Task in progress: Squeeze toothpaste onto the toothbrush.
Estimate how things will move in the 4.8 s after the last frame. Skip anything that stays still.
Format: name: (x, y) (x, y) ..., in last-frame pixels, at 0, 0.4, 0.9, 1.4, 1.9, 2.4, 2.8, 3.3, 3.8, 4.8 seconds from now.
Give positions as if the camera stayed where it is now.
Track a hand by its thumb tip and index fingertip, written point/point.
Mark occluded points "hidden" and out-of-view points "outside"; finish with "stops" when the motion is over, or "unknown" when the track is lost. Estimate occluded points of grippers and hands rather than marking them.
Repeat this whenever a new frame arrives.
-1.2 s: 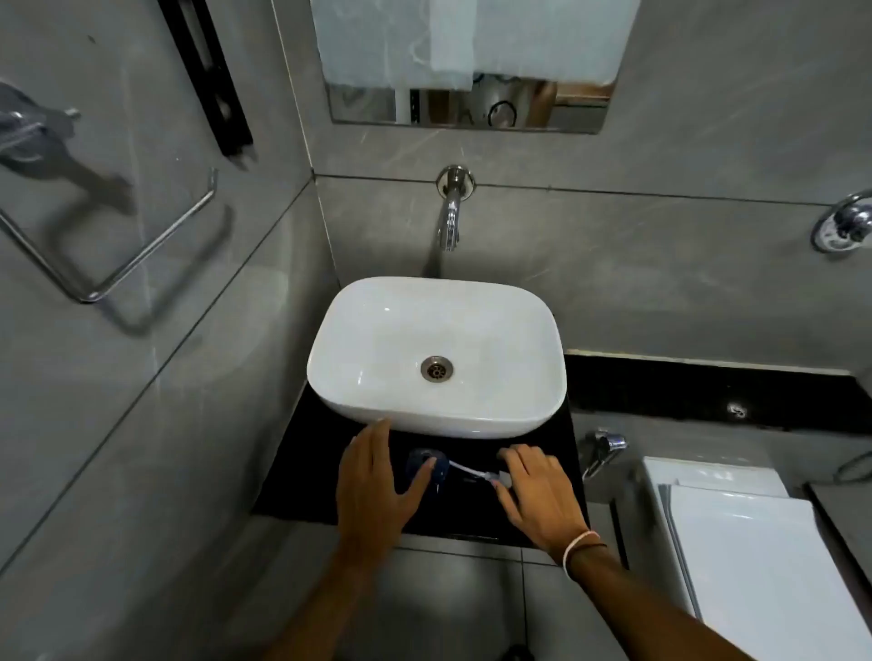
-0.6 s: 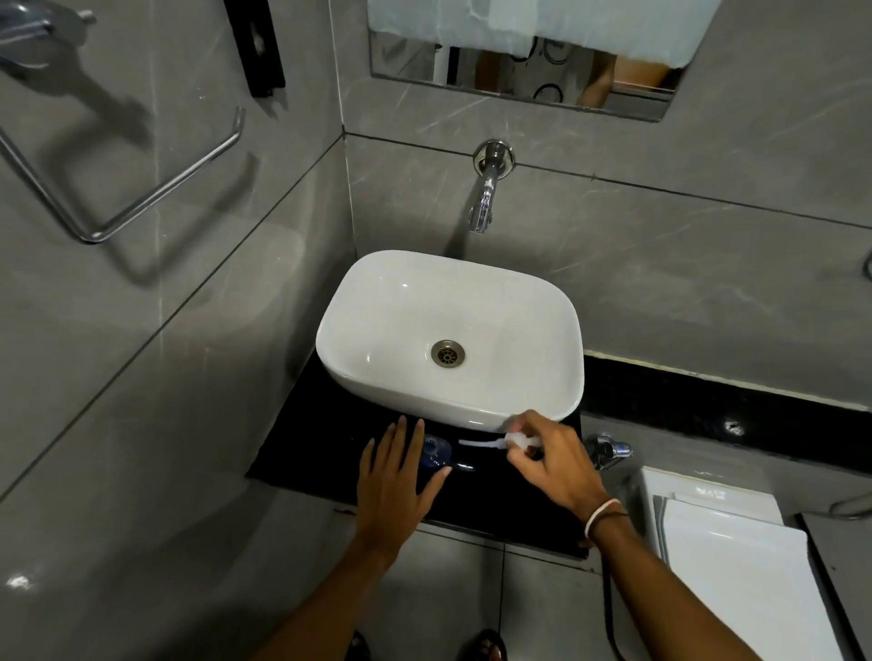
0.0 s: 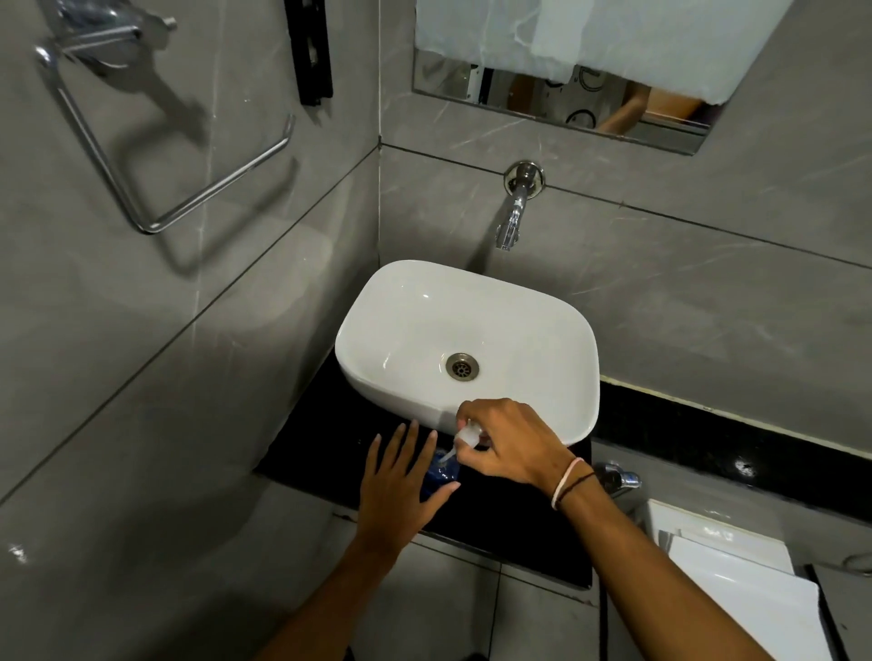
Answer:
white pump head with tube: (467, 436) (443, 457) (438, 457) (444, 457) (440, 453) (442, 451) (440, 452) (442, 451) stops
blue soap bottle: (443, 467) (432, 475) (429, 480) (430, 477) (428, 474) (430, 478) (428, 478) (434, 477) stops
right hand: (464, 444)/(467, 438) (445, 469)/(435, 443) (447, 460)/(447, 456) (442, 475)/(436, 446) (441, 472)/(437, 437) (438, 471)/(450, 454) (431, 466)/(442, 447) (439, 462)/(434, 431) (436, 460)/(434, 435) (436, 452)/(443, 446)

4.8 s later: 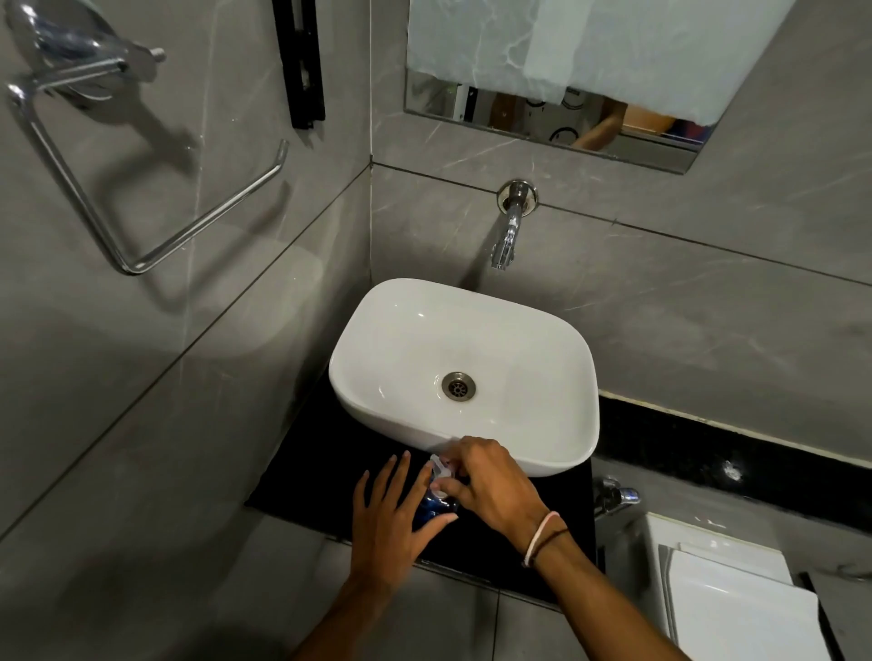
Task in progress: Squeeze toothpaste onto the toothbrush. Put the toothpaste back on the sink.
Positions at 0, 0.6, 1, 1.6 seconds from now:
white pump head with tube: (440, 473) (442, 485) (443, 484) (422, 473)
blue soap bottle: (436, 503) (438, 503) (438, 503) (419, 489)
left hand: (454, 517)/(425, 475) (452, 519)/(425, 480) (456, 524)/(425, 472) (412, 502)/(399, 470)
right hand: (437, 481)/(445, 475) (452, 492)/(419, 483) (466, 489)/(432, 449) (428, 510)/(430, 477)

